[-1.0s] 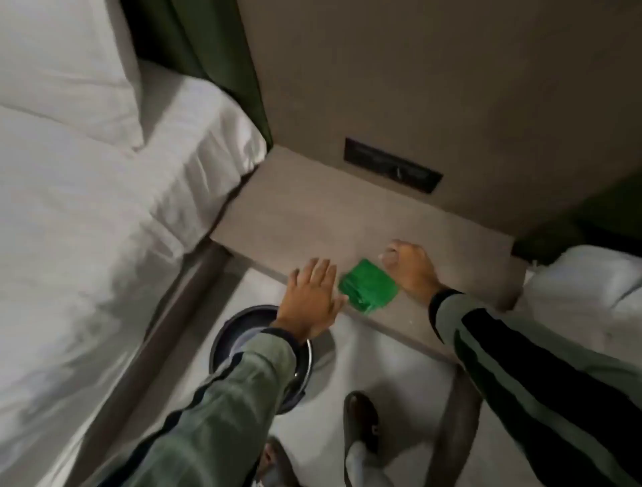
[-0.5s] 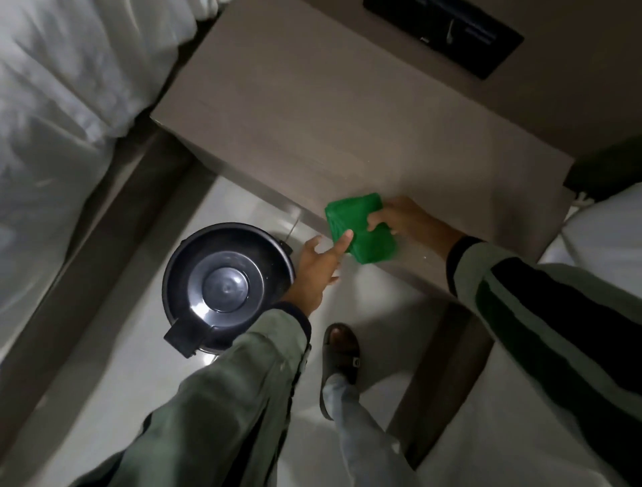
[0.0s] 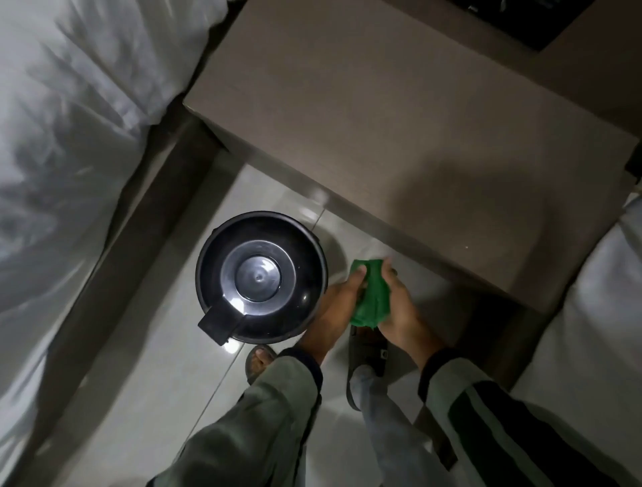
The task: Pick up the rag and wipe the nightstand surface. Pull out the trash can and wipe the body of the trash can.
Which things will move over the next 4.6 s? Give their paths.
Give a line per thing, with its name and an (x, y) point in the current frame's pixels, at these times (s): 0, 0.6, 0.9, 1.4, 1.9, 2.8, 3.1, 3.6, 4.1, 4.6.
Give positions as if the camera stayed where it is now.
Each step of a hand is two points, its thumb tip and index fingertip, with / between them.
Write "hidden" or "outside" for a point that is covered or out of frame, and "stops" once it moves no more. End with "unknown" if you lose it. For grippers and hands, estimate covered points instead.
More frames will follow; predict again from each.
green rag: (370, 292) (376, 275) (367, 286) (239, 301) (285, 291) (253, 268) (273, 281) (276, 292) (265, 309) (275, 285)
black pedal trash can with lid: (261, 277) (269, 273) (257, 283) (228, 276) (226, 277) (219, 296) (216, 308) (226, 319) (234, 331) (238, 321)
left hand: (364, 268)/(373, 287) (332, 249)/(278, 233) (308, 272)/(247, 249) (213, 226)/(168, 224) (191, 219)/(209, 246) (205, 258)/(158, 252) (207, 299)/(165, 270) (239, 370)/(211, 313) (256, 400)/(236, 351) (273, 370)/(242, 329)
right hand: (379, 264)/(353, 275) (375, 270)/(369, 264) (365, 286)/(365, 279) (226, 318)/(247, 290) (284, 286)/(296, 284) (251, 288)/(254, 259) (276, 302)/(277, 273) (282, 311)/(282, 280) (267, 322)/(267, 295) (276, 300)/(276, 279)

